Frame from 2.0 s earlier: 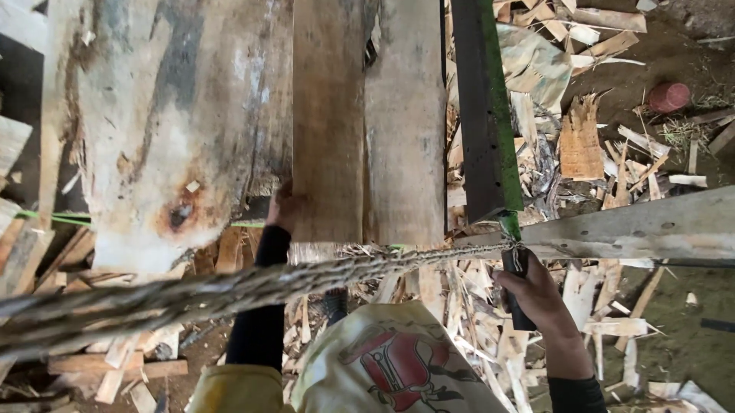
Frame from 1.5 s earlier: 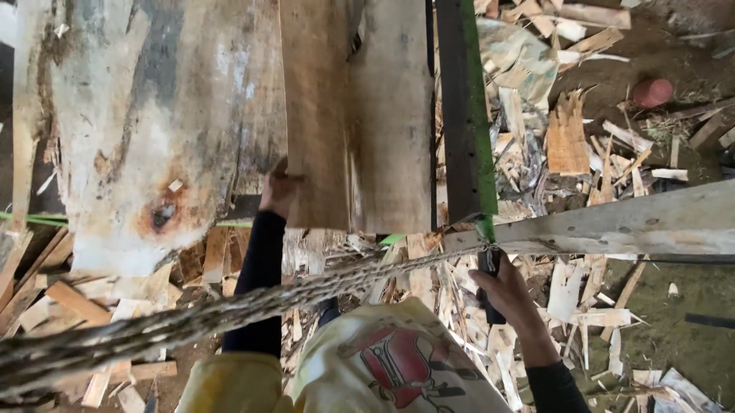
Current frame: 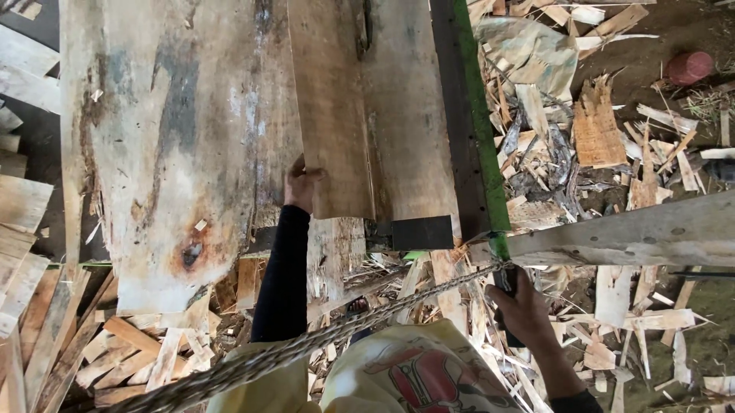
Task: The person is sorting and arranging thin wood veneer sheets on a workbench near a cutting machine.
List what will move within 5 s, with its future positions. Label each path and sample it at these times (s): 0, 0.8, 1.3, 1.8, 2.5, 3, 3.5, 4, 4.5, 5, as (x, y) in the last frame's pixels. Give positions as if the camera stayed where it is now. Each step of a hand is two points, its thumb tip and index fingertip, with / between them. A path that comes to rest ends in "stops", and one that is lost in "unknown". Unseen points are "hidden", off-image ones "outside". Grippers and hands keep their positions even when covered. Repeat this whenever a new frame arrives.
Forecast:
green cutter blade with black handle: (473, 138) (474, 139) (480, 166) (484, 139) stops
rectangular veneer sheet with a central split: (370, 80) (366, 83) (334, 164) (321, 177) (332, 157) stops
thin veneer sliver: hidden hidden (416, 208) (416, 208) (412, 170) (410, 143) (405, 148) (409, 144) (388, 134) hidden
left hand: (321, 174)/(312, 148) (304, 178)/(300, 159) (261, 289)/(255, 265) (369, 266)/(351, 236) (384, 277)/(361, 243) (378, 277)/(352, 242) stops
right hand: (490, 287)/(503, 278) (486, 285)/(501, 273) (519, 294)/(502, 302) (419, 287)/(416, 289) (406, 188)/(428, 178) (411, 153)/(418, 161) (409, 152)/(411, 158) (411, 149)/(414, 154) (411, 151)/(411, 148) (390, 221)/(392, 220)

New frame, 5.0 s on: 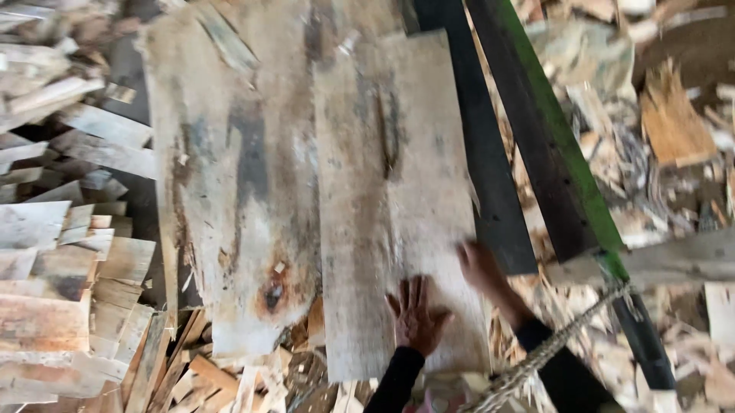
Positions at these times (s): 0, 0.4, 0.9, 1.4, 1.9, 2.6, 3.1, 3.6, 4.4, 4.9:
green cutter blade with black handle: (546, 149) (546, 149) (546, 149) (546, 149) (546, 149) (546, 149) (546, 149) (546, 149) (578, 178) (553, 174)
rectangular veneer sheet with a central split: (394, 195) (402, 193) (424, 216) (380, 237) (343, 282) (313, 273) (316, 282) (316, 257) (343, 223) (331, 211)
left hand: (452, 312)/(419, 276) (370, 305)/(342, 299) (378, 320)/(373, 304) (321, 314)/(311, 292) (357, 363)/(380, 365) (290, 383)/(299, 371) (232, 380)/(240, 365) (210, 318)/(219, 296) (329, 265)/(332, 264) (330, 262)/(325, 261)
right hand: (457, 248)/(459, 247) (490, 339)/(502, 329) (523, 350)/(516, 331) (471, 388)/(456, 357) (435, 382)/(430, 368) (428, 261)/(433, 250) (422, 229)/(428, 224) (431, 285)/(428, 290) (639, 353)/(645, 347) (602, 348)/(621, 333)

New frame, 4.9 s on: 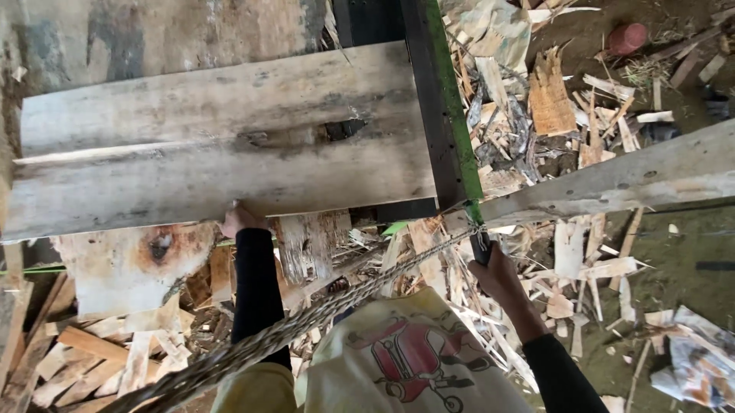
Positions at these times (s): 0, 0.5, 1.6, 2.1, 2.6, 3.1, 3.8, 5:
green cutter blade with black handle: (441, 115) (467, 100) (425, 95) stops
rectangular veneer sheet with a central split: (235, 143) (228, 153) (250, 195) (213, 221) (206, 231) (238, 227) (345, 114) (339, 122)
left hand: (236, 200)/(231, 201) (246, 217)/(230, 213) (231, 270)/(230, 266) (230, 304)/(227, 299) (221, 328)/(209, 315) (219, 327)/(201, 301) (276, 256)/(274, 243) (279, 277)/(280, 263)
right hand: (470, 263)/(484, 252) (526, 253)/(532, 244) (446, 244)/(437, 245) (367, 277)/(366, 271) (367, 224)/(376, 206) (403, 234)/(404, 227) (444, 229)/(445, 224) (441, 230)/(442, 227)

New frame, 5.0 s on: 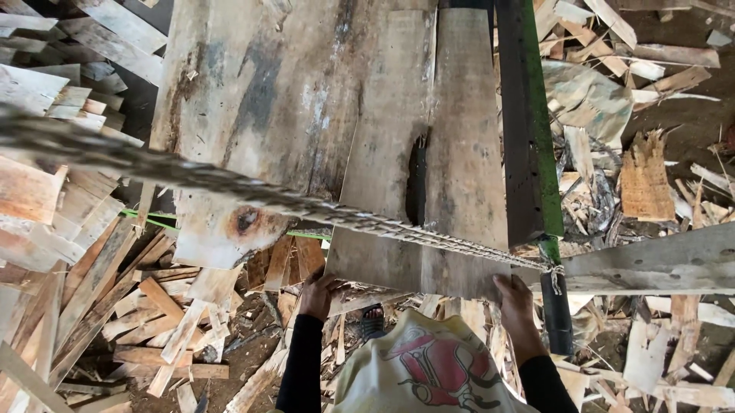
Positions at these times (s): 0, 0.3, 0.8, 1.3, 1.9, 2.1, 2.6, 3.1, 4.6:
rectangular veneer sheet with a central split: (425, 149) (425, 151) (424, 153) (420, 140) (421, 137) (421, 143) (379, 156) (194, 167) outside
left hand: (334, 273)/(336, 263) (333, 270)/(334, 259) (333, 274)/(334, 264) (322, 258)/(330, 249) (326, 252)/(335, 242) (336, 255)/(342, 244) (345, 252)/(332, 236) (228, 315)/(226, 297) (320, 260)/(305, 228)
right hand: (497, 277)/(498, 275) (497, 282)/(498, 273) (491, 289)/(490, 285) (497, 276)/(498, 272) (498, 279)/(499, 266) (492, 281)/(497, 267) (464, 289)/(463, 269) (374, 217)/(364, 203) (414, 266)/(439, 244)

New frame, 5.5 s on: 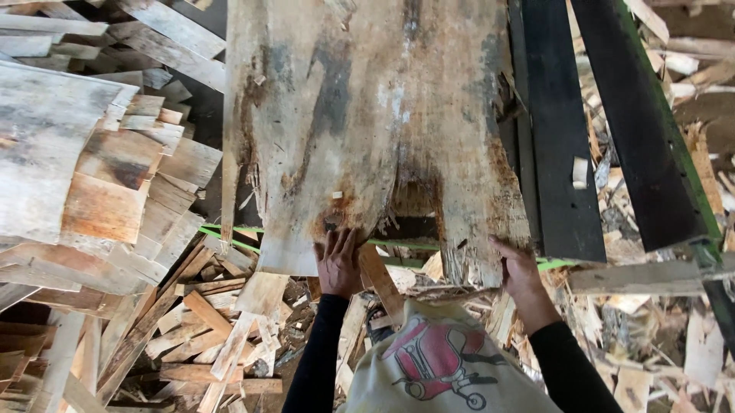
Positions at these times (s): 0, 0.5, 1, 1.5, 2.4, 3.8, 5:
green cutter blade with black handle: (643, 132) (643, 132) (643, 132) (643, 132) (643, 132) (700, 149) (604, 139)
ragged veneer sheet with a rusty knot hole: (379, 109) (386, 104) (420, 123) (413, 130) (414, 148) (421, 144) (405, 109)
left hand: (358, 249)/(354, 228) (352, 250)/(357, 227) (352, 262)/(325, 240) (346, 267)/(341, 265) (309, 306)/(315, 300) (392, 353)/(394, 341) (391, 256)/(396, 255)
right hand: (488, 236)/(490, 237) (491, 236)/(495, 234) (553, 247)/(550, 246) (552, 245)/(555, 246) (549, 300)/(541, 292) (675, 309)/(651, 302) (643, 291)/(644, 273)

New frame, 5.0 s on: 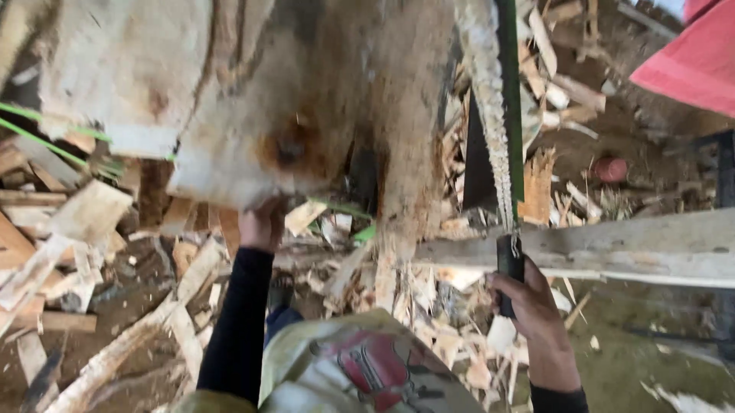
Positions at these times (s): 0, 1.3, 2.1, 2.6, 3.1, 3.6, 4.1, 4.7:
green cutter blade with black handle: (491, 115) (501, 112) (544, 121) (544, 121) (544, 121) (544, 121) (511, 116) (507, 116)
ragged veneer sheet with a rusty knot hole: (339, 52) (352, 47) (361, 95) (370, 99) (390, 101) (372, 79) (364, 97) (368, 110)
left hand: (273, 202)/(280, 202) (266, 188)/(273, 183) (223, 265)/(237, 263) (219, 244)/(214, 239) (336, 263)/(343, 265) (330, 243)/(349, 248) (362, 243)/(361, 240) (357, 260)/(360, 256)
right hand: (489, 278)/(496, 263) (467, 276)/(481, 268) (424, 274)/(427, 260) (414, 222)/(424, 212) (339, 164)/(369, 98) (330, 225)/(346, 191) (506, 287)/(485, 280) (484, 284)/(494, 276)

